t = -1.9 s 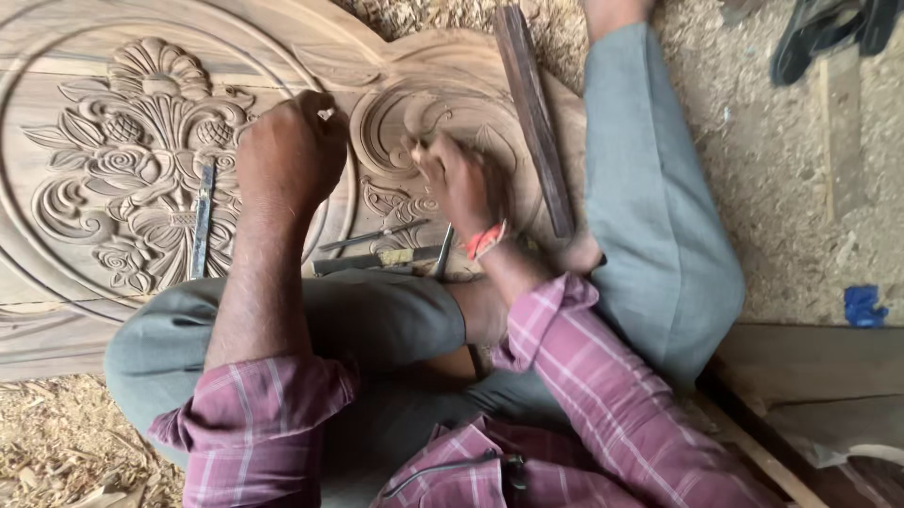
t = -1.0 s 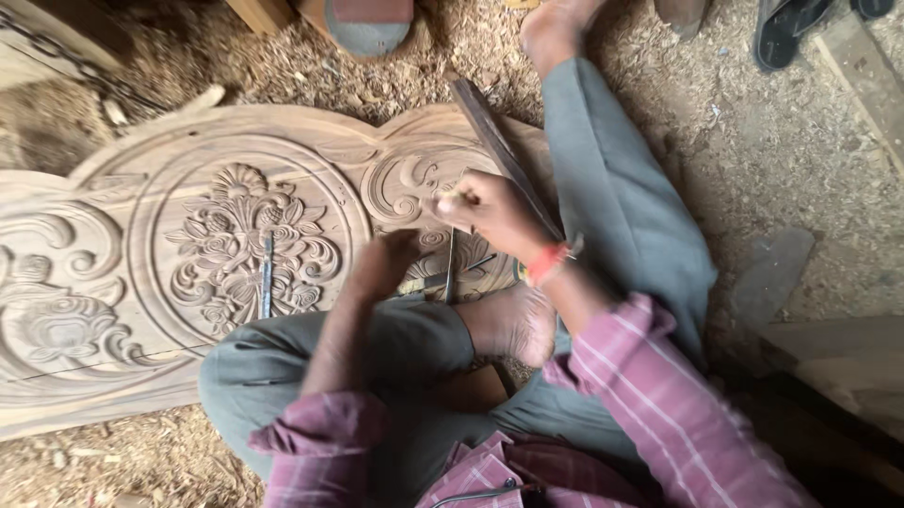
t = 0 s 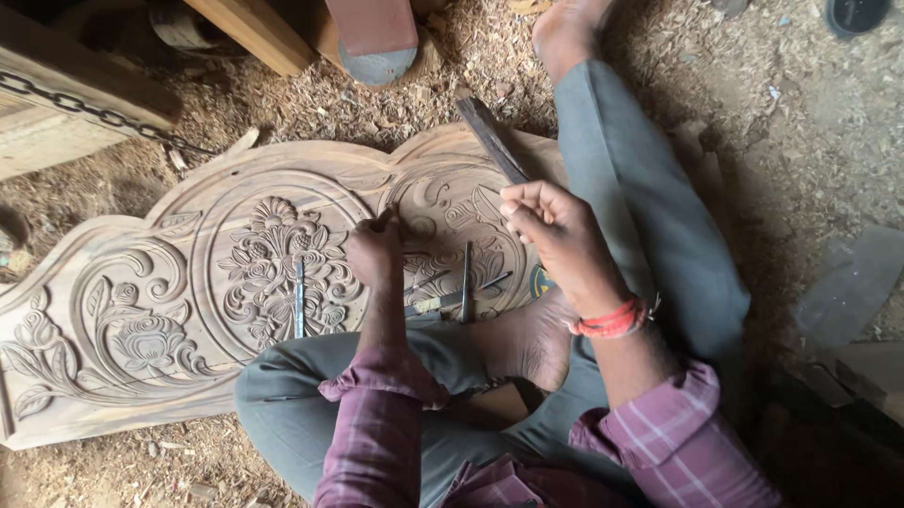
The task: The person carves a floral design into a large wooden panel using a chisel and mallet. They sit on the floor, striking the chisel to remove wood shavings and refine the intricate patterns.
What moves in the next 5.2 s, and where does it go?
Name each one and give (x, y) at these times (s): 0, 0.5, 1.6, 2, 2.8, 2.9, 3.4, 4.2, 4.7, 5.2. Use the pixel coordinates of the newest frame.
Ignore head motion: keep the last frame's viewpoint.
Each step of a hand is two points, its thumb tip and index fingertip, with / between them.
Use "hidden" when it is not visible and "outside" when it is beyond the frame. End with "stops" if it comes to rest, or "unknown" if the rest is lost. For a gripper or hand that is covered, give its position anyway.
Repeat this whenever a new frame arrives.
small folded sandpaper piece: (387, 220) (378, 217) (396, 189) (397, 184) (395, 229) (399, 226) (429, 158) (418, 165) (405, 217) (417, 232)
left hand: (395, 216)/(385, 228) (388, 215)/(378, 222) (406, 194)/(394, 191) (411, 196)/(403, 194) (394, 222)/(377, 229) (394, 217)/(380, 233) (445, 176)/(435, 166) (426, 171)/(407, 177) (415, 208)/(392, 225) (421, 230)/(413, 240)
right hand: (509, 209)/(503, 199) (504, 220)/(498, 208) (501, 223)/(496, 211) (506, 224)/(503, 210) (500, 225)/(497, 214) (499, 224)/(495, 213) (506, 228)/(502, 215) (497, 233)/(493, 220) (497, 229)/(495, 218) (498, 225)/(496, 212)

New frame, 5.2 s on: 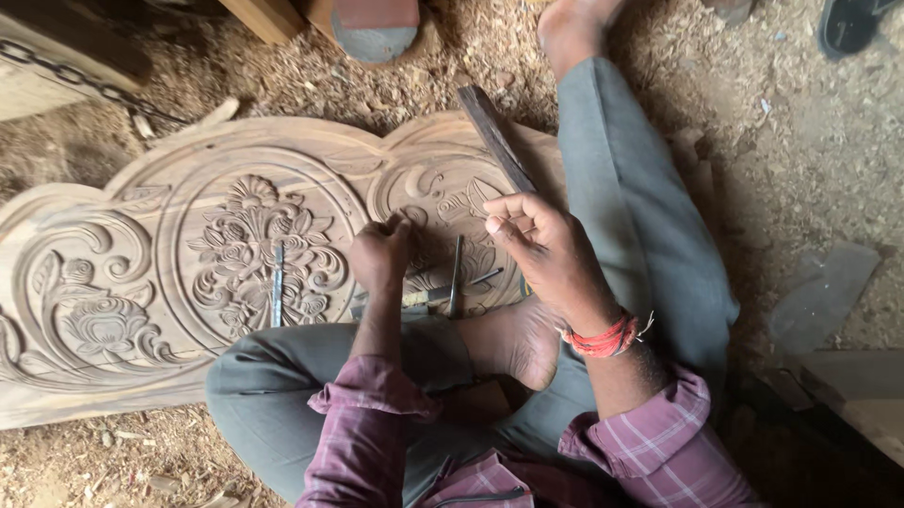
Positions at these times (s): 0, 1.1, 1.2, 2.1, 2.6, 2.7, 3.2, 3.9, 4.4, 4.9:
small folded sandpaper piece: (400, 222) (404, 219) (398, 207) (393, 218) (398, 215) (402, 199) (416, 219) (374, 251) (466, 258) (453, 221)
left hand: (404, 220)/(395, 230) (415, 211)/(390, 227) (410, 204)/(389, 221) (406, 204)/(382, 225) (410, 216)/(393, 227) (414, 206)/(391, 216) (424, 206)/(388, 216) (382, 254)/(380, 253) (455, 293)/(453, 282) (427, 233)/(427, 226)
right hand: (491, 225)/(489, 210) (481, 230)/(482, 218) (481, 233)/(482, 222) (478, 237)/(479, 224) (477, 239)/(479, 225) (474, 242)/(477, 228) (473, 241)/(477, 226) (451, 242)/(455, 245) (475, 251)/(464, 249) (459, 234)/(457, 207)

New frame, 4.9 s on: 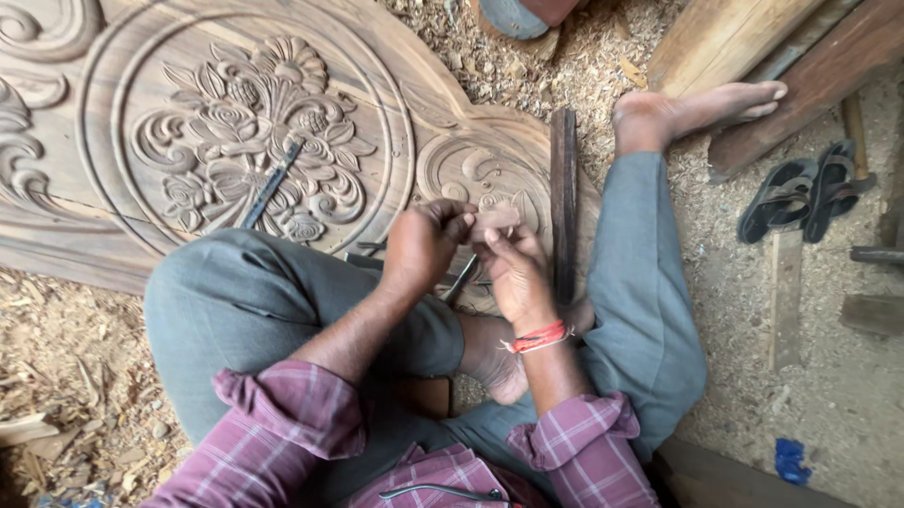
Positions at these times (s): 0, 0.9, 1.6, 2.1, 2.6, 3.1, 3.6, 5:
small folded sandpaper piece: (494, 223) (447, 209) (435, 199) (434, 198) (433, 185) (430, 134) (427, 145) (459, 196)
left hand: (470, 222)/(467, 214) (413, 162)/(394, 130) (405, 168)/(385, 136) (396, 164)/(378, 129) (408, 171)/(393, 141) (400, 173)/(388, 140) (395, 164)/(383, 132) (415, 178)/(405, 150)
right hand: (492, 237)/(498, 212) (448, 213)/(446, 207) (432, 207)/(441, 194) (435, 196)/(448, 184) (427, 182)/(442, 191) (427, 138)/(437, 153) (423, 150)/(436, 157) (453, 199)/(463, 200)

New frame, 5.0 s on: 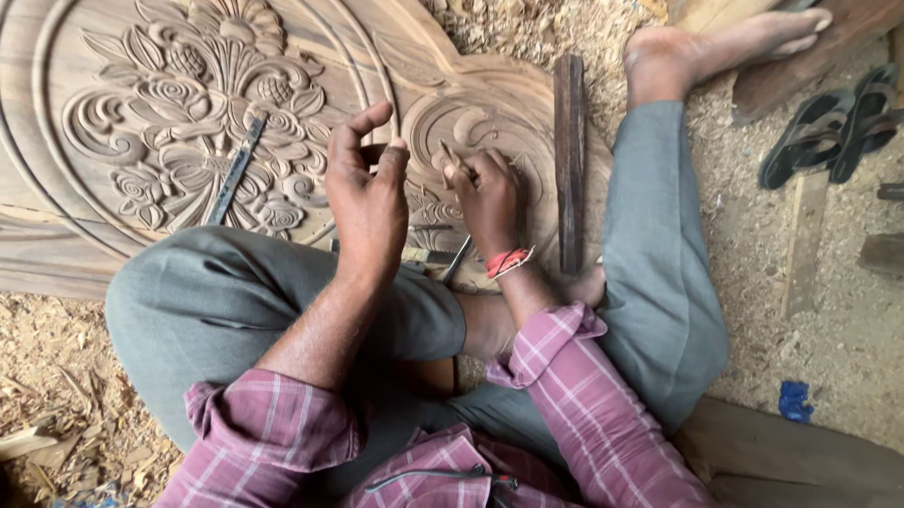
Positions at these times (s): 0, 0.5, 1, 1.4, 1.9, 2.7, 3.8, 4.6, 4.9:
small folded sandpaper piece: (452, 159) (459, 150) (465, 148) (435, 184) (535, 192) (427, 208) (416, 183) (550, 156) (516, 249)
left hand: (398, 146)/(384, 113) (407, 148)/(395, 118) (406, 153)/(405, 132) (398, 144)/(399, 124) (461, 262)/(454, 255) (436, 277)/(418, 259) (433, 277)/(419, 270) (417, 211)/(406, 219) (473, 233)/(464, 212)
right hand: (445, 163)/(457, 163) (457, 154)/(465, 158) (463, 159)/(472, 169) (450, 201)/(457, 189) (546, 195)/(555, 181) (426, 198)/(434, 195) (419, 187)/(423, 183) (539, 162)/(538, 149) (516, 242)/(517, 238)

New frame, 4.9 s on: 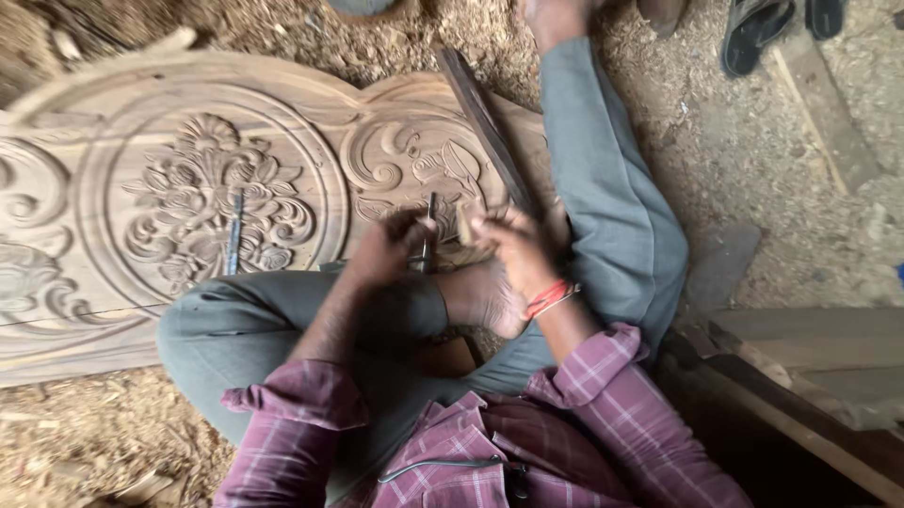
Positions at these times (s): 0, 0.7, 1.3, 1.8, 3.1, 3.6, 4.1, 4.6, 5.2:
small folded sandpaper piece: (470, 222) (383, 177) (378, 111) (393, 105) (233, 245) (239, 240) stops
wide flat chisel with yellow band: (335, 267) (335, 267) (335, 267) (335, 267) (335, 267) (335, 267) (419, 257) (403, 251) (387, 250)
round steel gouge: (429, 231) (429, 231) (429, 231) (429, 231) (429, 231) (429, 231) (429, 231) (425, 240) (425, 200)
left hand: (431, 224)/(425, 212) (376, 173)/(362, 179) (387, 129)/(387, 124) (410, 129)/(404, 129) (275, 195)/(272, 201) (418, 234)/(394, 223) (372, 245)/(374, 240) (365, 240)/(377, 235) (373, 248)/(365, 247)
right hand: (475, 218)/(477, 215) (444, 215)/(438, 204) (403, 256)/(400, 249) (412, 256)/(408, 250) (498, 182)/(494, 179) (502, 178)/(501, 172) (440, 227)/(432, 215) (444, 220)/(423, 214) (458, 214)/(454, 211)

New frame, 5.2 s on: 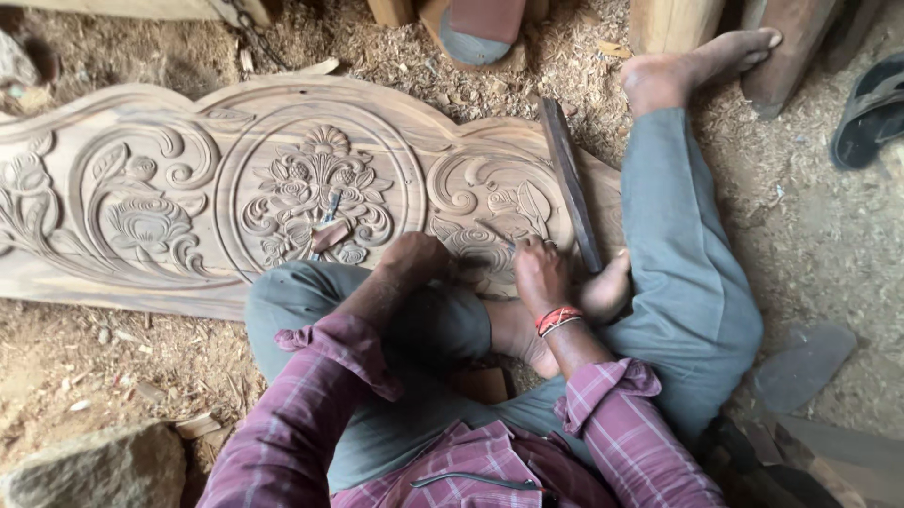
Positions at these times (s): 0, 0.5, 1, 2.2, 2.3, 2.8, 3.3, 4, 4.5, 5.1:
long dark wooden mallet: (571, 185) (571, 185) (571, 185) (571, 185) (571, 185) (571, 185) (577, 173) (682, 140) (615, 113) (612, 124)
thin narrow chisel: (460, 260) (341, 169) (336, 171) (320, 144) (323, 143) (349, 131) (376, 162) (449, 160) (520, 149) (529, 153)
wide flat chisel with yellow band: (455, 268) (333, 177) (320, 182) (317, 163) (317, 162) (319, 156) (328, 172) stops
round steel gouge: (497, 234) (512, 236) (386, 219) (379, 217) (379, 217) (379, 217) (379, 217) (379, 217) hidden hidden
left hand: (440, 269)/(433, 267) (340, 202)/(327, 197) (334, 191)/(319, 200) (323, 161)/(333, 170) (324, 160)/(338, 166) (350, 151)/(367, 153) (382, 171)/(385, 164) (454, 163)/(456, 153) (516, 150)/(526, 150) (528, 156)/(537, 155)
right hand: (525, 254)/(522, 250) (519, 268)/(535, 260) (409, 246)/(420, 234) (463, 283)/(455, 286) (457, 275)/(442, 274) (451, 235)/(447, 232) (573, 215)/(604, 190) (650, 177)/(662, 177) (600, 143)/(613, 129) (598, 148)/(610, 129)

